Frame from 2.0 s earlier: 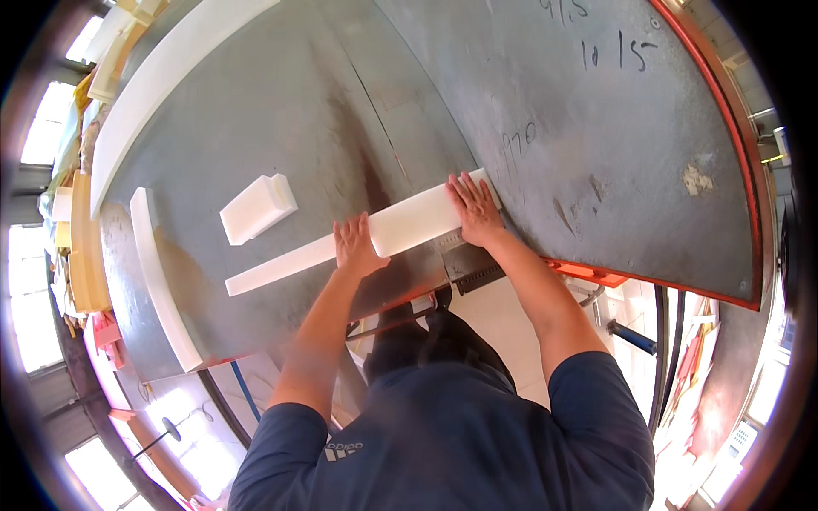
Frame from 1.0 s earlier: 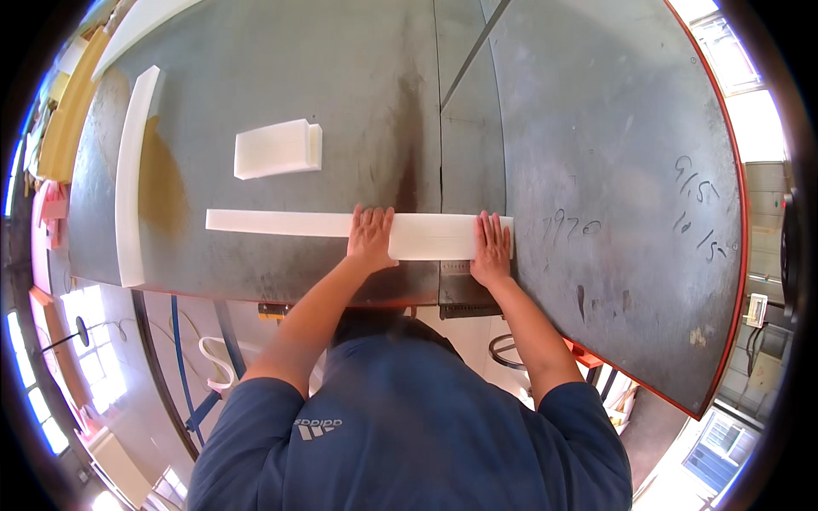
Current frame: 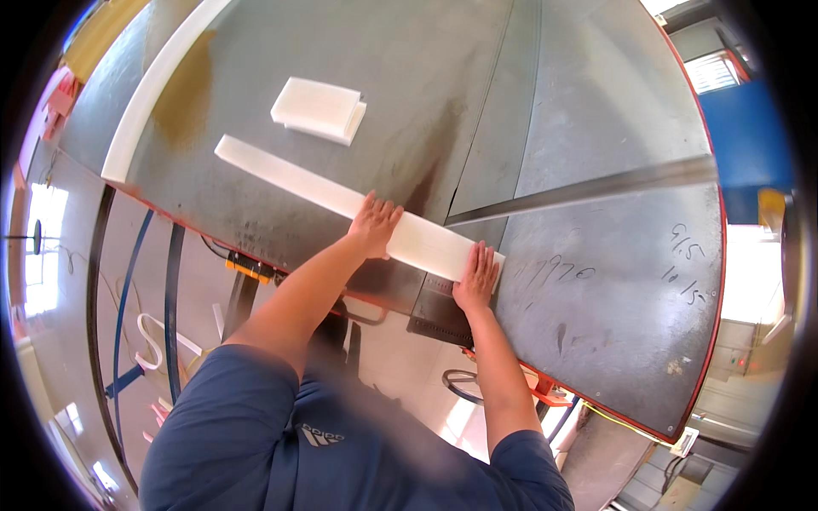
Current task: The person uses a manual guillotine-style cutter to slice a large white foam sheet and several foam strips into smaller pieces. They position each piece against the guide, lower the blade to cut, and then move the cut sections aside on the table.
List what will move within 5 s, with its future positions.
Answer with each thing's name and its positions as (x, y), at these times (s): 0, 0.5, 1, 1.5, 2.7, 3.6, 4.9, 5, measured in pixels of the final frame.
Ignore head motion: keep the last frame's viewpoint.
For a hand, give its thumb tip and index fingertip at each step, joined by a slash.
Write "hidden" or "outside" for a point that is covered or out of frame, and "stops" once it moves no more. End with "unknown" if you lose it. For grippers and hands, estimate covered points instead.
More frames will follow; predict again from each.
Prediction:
long white foam strip: (350, 203) (354, 199) (352, 203) (355, 203) (314, 192) (354, 226) (387, 244) (387, 243)
short white foam block: (440, 252) (439, 247) (438, 249) (442, 256) (426, 233) (325, 113) stops
left hand: (385, 256)/(398, 206) (388, 253)/(403, 206) (386, 256)/(400, 209) (392, 264)/(412, 223) (290, 185)/(304, 166) (298, 221)/(312, 197) (322, 238)/(337, 210) (322, 237)/(338, 210)
right hand: (461, 279)/(477, 245) (462, 272)/(481, 245) (462, 280)/(478, 248) (461, 281)/(477, 247) (433, 261)/(459, 211) (384, 246)/(391, 204) (447, 274)/(455, 257) (447, 274)/(455, 256)

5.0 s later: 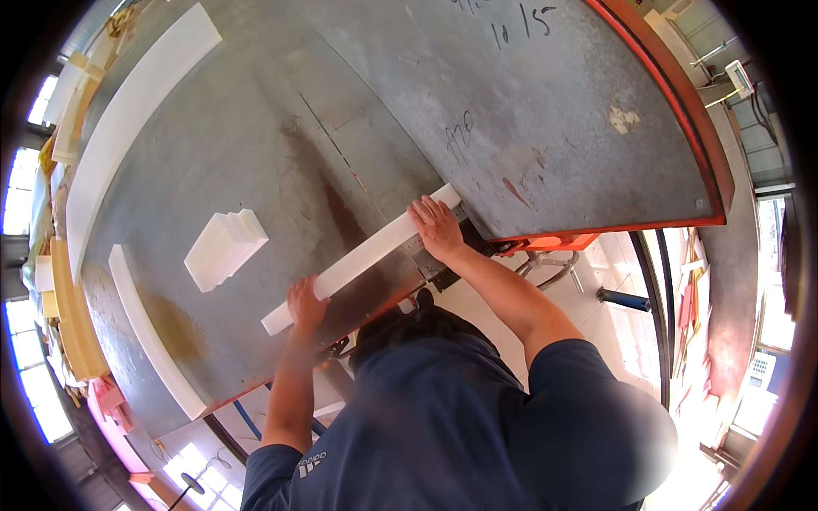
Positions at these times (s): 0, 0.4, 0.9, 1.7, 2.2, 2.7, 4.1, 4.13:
left hand: (327, 300)/(315, 276) (327, 298)/(317, 276) (332, 297)/(321, 273) (352, 284)/(334, 257) (349, 283)/(332, 260) (344, 279)/(329, 258) (338, 277)/(321, 253) (338, 277)/(322, 253)
right hand: (421, 226)/(412, 208) (424, 228)/(413, 210) (424, 229)/(414, 210) (437, 234)/(428, 207) (434, 239)/(425, 210) (431, 234)/(423, 207) stops

